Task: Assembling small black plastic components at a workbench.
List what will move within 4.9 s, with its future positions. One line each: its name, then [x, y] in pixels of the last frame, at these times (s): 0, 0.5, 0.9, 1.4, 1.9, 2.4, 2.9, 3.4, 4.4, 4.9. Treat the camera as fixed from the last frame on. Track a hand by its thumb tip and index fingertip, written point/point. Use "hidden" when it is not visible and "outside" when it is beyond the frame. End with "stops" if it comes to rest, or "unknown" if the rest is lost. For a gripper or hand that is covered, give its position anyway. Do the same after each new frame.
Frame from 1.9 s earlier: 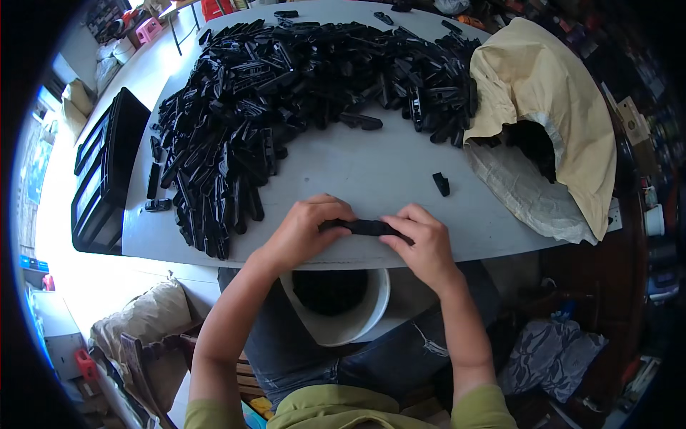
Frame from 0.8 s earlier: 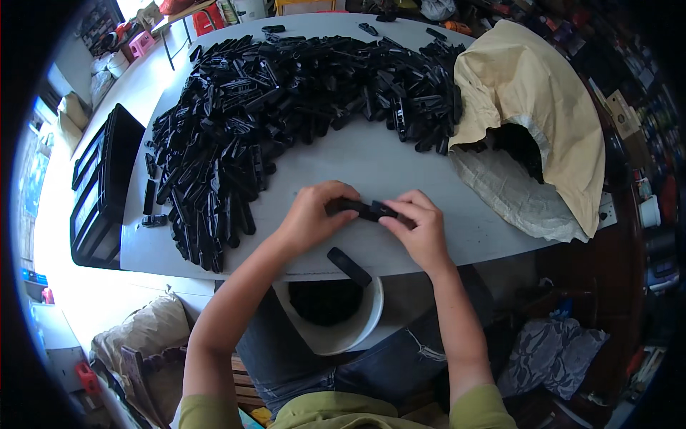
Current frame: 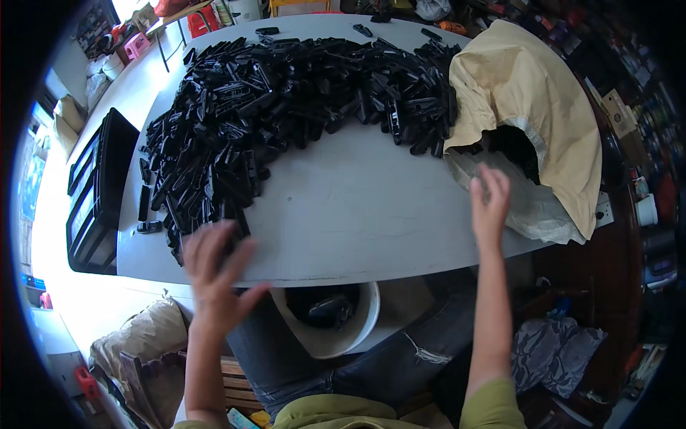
handful of small black plastic caps: hidden hidden [459, 158] [361, 189] [363, 194] stops
long black plastic clip: hidden hidden hidden hidden [320, 230] [315, 268] [328, 274] hidden hidden hidden
small black plastic cap: hidden hidden hidden [367, 228] [363, 243] [362, 251] [354, 272] hidden hidden hidden
long black plastic clip: hidden hidden hidden hidden hidden [266, 226] [266, 226] [266, 226] [294, 271] [303, 274]
left hand: [269, 284]/[252, 244] [264, 252]/[241, 194] [306, 221]/[293, 174] [308, 236]/[296, 185] [310, 244]/[317, 229] [302, 273]/[305, 261] [315, 285]/[315, 267] [311, 303]/[312, 285] [288, 282]/[283, 262] [290, 273]/[290, 259]
right hand: [468, 183]/[478, 167] [449, 130]/[460, 110] [440, 163]/[453, 143] [359, 191]/[364, 161] [366, 250]/[362, 233] [362, 256]/[357, 239] [352, 280]/[347, 260] [363, 265]/[362, 236] [332, 280]/[331, 260] [330, 288]/[332, 268]

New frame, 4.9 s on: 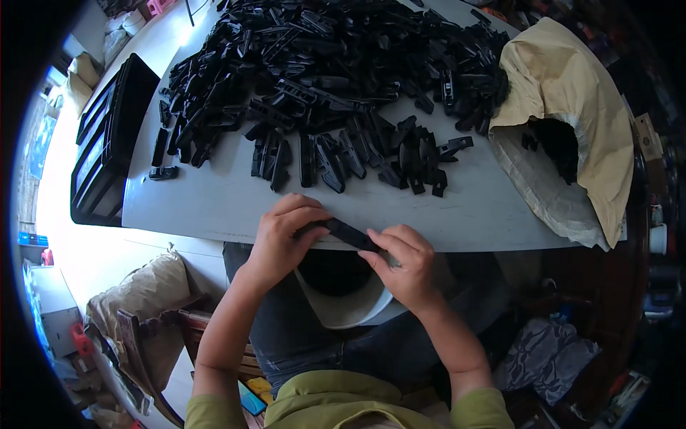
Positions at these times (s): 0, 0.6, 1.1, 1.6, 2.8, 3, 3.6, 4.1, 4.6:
long black plastic clip: [307, 161] [308, 157] [338, 221] [361, 230] hidden hidden hidden hidden hidden
small black plastic cap: [438, 183] [438, 183] [443, 196] [391, 233] hidden hidden hidden hidden hidden
long black plastic clip: hidden hidden hidden hidden [343, 221] [356, 225] [361, 246] hidden hidden
long black plastic clip: hidden hidden hidden [323, 172] [323, 172] [323, 172] [323, 172] [342, 203] [351, 220]
small black plastic cap: hidden hidden hidden hidden hidden hidden hidden [445, 173] [374, 227]
left hand: [322, 232]/[325, 216] [292, 184]/[311, 166] [319, 234]/[320, 215] [335, 238]/[339, 222] [340, 232]/[343, 212] [338, 232]/[343, 213] [327, 212]/[330, 190] [329, 215]/[337, 200] [345, 227]/[352, 211]
right hand: [364, 253]/[370, 231] [440, 191]/[448, 171] [437, 205]/[447, 197] [389, 246]/[391, 225] [380, 235]/[383, 214] [384, 242]/[388, 222] [428, 181]/[436, 172] [427, 164]/[437, 166] [376, 239]/[377, 216]

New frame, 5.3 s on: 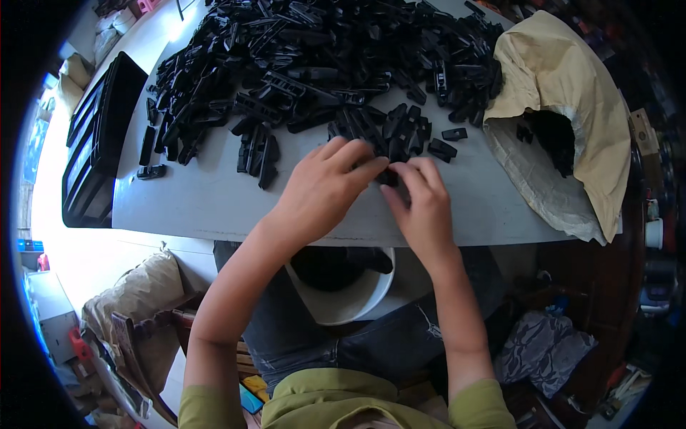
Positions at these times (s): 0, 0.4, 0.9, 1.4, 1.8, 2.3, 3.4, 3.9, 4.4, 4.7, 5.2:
long black plastic clip: [379, 172] [369, 207] [365, 212] [359, 219] [358, 243] hidden hidden hidden hidden hidden hidden
small black plastic cap: hidden [413, 187] [394, 211] [386, 220] hidden hidden hidden hidden hidden hidden hidden
long black plastic clip: hidden [321, 152] [321, 152] [321, 152] [321, 152] [316, 193] [358, 204] [375, 164] stops
small black plastic cap: hidden [382, 163] [382, 163] [382, 163] [382, 163] [401, 193] hidden hidden hidden hidden hidden
long black plastic clip: hidden hidden [338, 140] [338, 140] [338, 140] [338, 140] [338, 140] [319, 157] [331, 219] [342, 225] hidden
small black plastic cap: hidden hidden hidden hidden hidden [409, 161] hidden [411, 171] [364, 218] [372, 230] hidden
left hand: [361, 193]/[377, 170] [358, 218]/[369, 196] [347, 220]/[357, 200] [342, 228]/[353, 208] [330, 230]/[344, 209] [326, 208]/[325, 180] [324, 218]/[338, 196] [318, 178]/[318, 155] [333, 231]/[339, 210] [335, 235]/[341, 215] [340, 250]/[348, 224]
right hand: [390, 187]/[393, 165] [406, 201]/[411, 169] [393, 222]/[399, 199] [388, 233]/[389, 211] [374, 205]/[379, 177] [410, 201]/[411, 180] [368, 205]/[377, 175] [401, 177]/[403, 149] [362, 230]/[364, 205] [378, 244]/[379, 222] [377, 187]/[391, 173]

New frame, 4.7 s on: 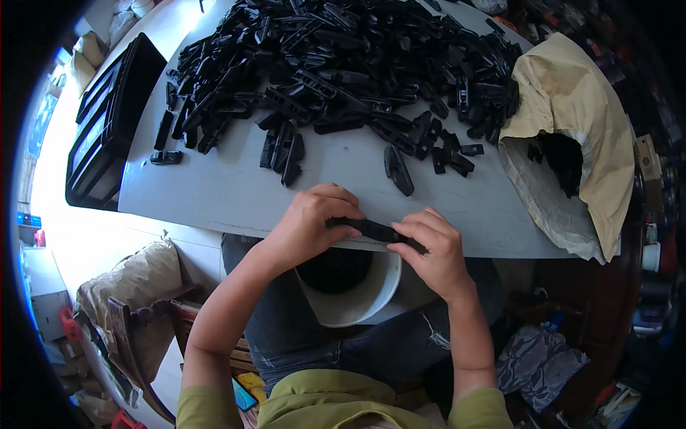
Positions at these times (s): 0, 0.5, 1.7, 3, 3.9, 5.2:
long black plastic clip: [293, 161] [293, 161] [313, 146] hidden hidden hidden
small black plastic cap: [438, 161] [438, 161] [417, 194] hidden hidden hidden
long black plastic clip: hidden hidden hidden [285, 146] [364, 216] hidden
small black plastic cap: hidden hidden hidden [466, 160] [394, 219] hidden
long black plastic clip: hidden hidden hidden hidden [321, 180] [361, 199]
small black plastic cap: hidden hidden hidden hidden [462, 175] [430, 192]
left hand: [351, 236]/[359, 217] [357, 252]/[368, 226] [306, 160]/[302, 142] [294, 165]/[281, 144] [356, 226]/[366, 207] [356, 212]/[367, 188]
right hand: [392, 248]/[396, 227] [396, 192]/[410, 180] [417, 197]/[426, 183] [446, 174]/[458, 156] [392, 231]/[395, 210] [431, 198]/[440, 182]

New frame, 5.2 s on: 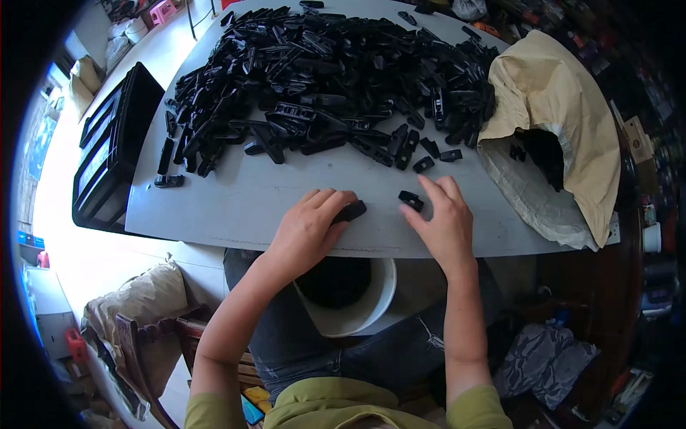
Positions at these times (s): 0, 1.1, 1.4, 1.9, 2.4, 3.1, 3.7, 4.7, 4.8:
long black plastic clip: [346, 212] [355, 227] [357, 226] hidden hidden hidden hidden hidden hidden
small black plastic cap: [411, 201] [382, 226] [382, 226] hidden hidden hidden hidden hidden hidden
long black plastic clip: [372, 151] [372, 151] [372, 151] [381, 155] [360, 208] [359, 222] [363, 240] stops
small black plastic cap: [423, 164] [423, 164] [423, 164] [426, 167] [417, 200] [381, 224] hidden hidden hidden
long black plastic clip: hidden hidden hidden hidden hidden hidden [368, 166] [356, 200] [356, 201]
small black plastic cap: hidden hidden hidden hidden hidden hidden [423, 167] [371, 202] [372, 205]
left hand: [343, 225]/[351, 201] [335, 235]/[340, 221] [337, 236]/[341, 222] [357, 175]/[376, 154] [349, 212]/[353, 194] [347, 230]/[350, 218] [352, 181]/[357, 170] [351, 208]/[355, 194] [347, 212]/[350, 197]
right hand: [414, 206]/[421, 191] [383, 237]/[382, 219] [380, 239]/[382, 219] [426, 178]/[421, 158] [415, 207]/[422, 192] [377, 232]/[377, 215] [416, 174]/[418, 159] [367, 211]/[370, 193] [366, 208]/[369, 188]

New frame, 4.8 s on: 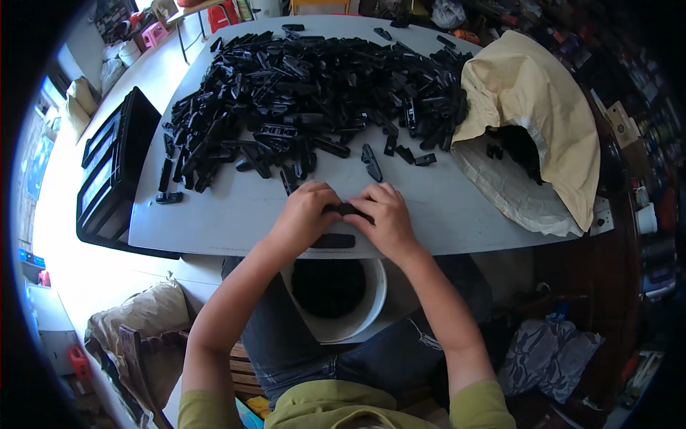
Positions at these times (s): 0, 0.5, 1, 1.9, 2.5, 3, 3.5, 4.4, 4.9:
long black plastic clip: [372, 163] [376, 169] [347, 214] [360, 253] stops
small black plastic cap: [426, 160] [422, 153] [378, 205] hidden hidden hidden hidden hidden hidden
long black plastic clip: [289, 181] [289, 181] [289, 181] [289, 181] [327, 209] [338, 224] [350, 246] stops
small black plastic cap: [405, 154] [405, 154] [405, 154] [405, 154] [356, 202] hidden hidden hidden hidden
long black plastic clip: hidden hidden hidden hidden hidden [302, 162] [316, 178] [339, 207] [342, 209]
small black plastic cap: hidden hidden [391, 145] [391, 145] [391, 145] [391, 145] [388, 166] [366, 198] hidden
left hand: [333, 219]/[335, 205] [365, 176]/[379, 165] [338, 219]/[344, 203] [308, 220]/[315, 204] [330, 219]/[332, 204] [324, 223]/[331, 209] [329, 188]/[328, 169] [338, 216]/[340, 198] [336, 217]/[335, 201]
right hand: [351, 214]/[352, 196] [417, 163]/[422, 157] [381, 210]/[382, 192] [400, 166]/[410, 149] [356, 210]/[353, 191] [351, 204]/[358, 188] [389, 171]/[392, 151] [372, 210]/[368, 192] [358, 232]/[362, 209]

